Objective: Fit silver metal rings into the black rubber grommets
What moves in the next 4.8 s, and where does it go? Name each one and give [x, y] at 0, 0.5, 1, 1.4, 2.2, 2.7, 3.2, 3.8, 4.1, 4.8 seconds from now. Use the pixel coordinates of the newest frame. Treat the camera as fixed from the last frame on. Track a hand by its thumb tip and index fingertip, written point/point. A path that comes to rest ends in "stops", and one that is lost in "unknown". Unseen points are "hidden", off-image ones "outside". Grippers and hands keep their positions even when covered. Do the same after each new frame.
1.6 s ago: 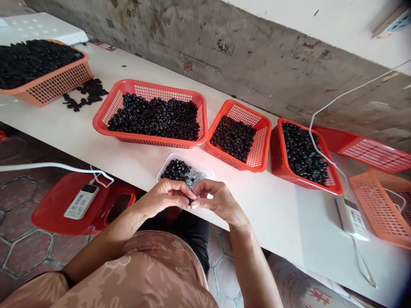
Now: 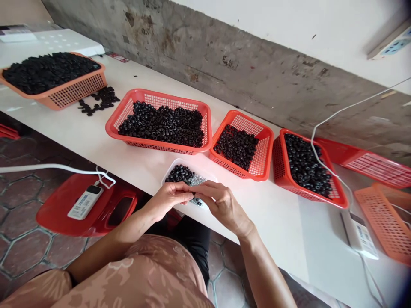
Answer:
left hand: [195, 196]/[196, 197] [194, 193]/[195, 182] [194, 191]/[193, 180] [194, 191]/[196, 191] [193, 190]/[193, 182] [194, 191]/[192, 184] [197, 189]/[199, 187] [197, 192]/[201, 197] [198, 193]/[201, 197] [185, 185]/[186, 180]
right hand: [197, 191]/[186, 189] [197, 191]/[192, 189] [192, 195]/[192, 185] [194, 196]/[189, 189] [197, 191]/[194, 188] [197, 192]/[193, 191] [195, 193]/[196, 185] [192, 192]/[194, 184] [192, 195]/[193, 187] [230, 149]/[240, 137]

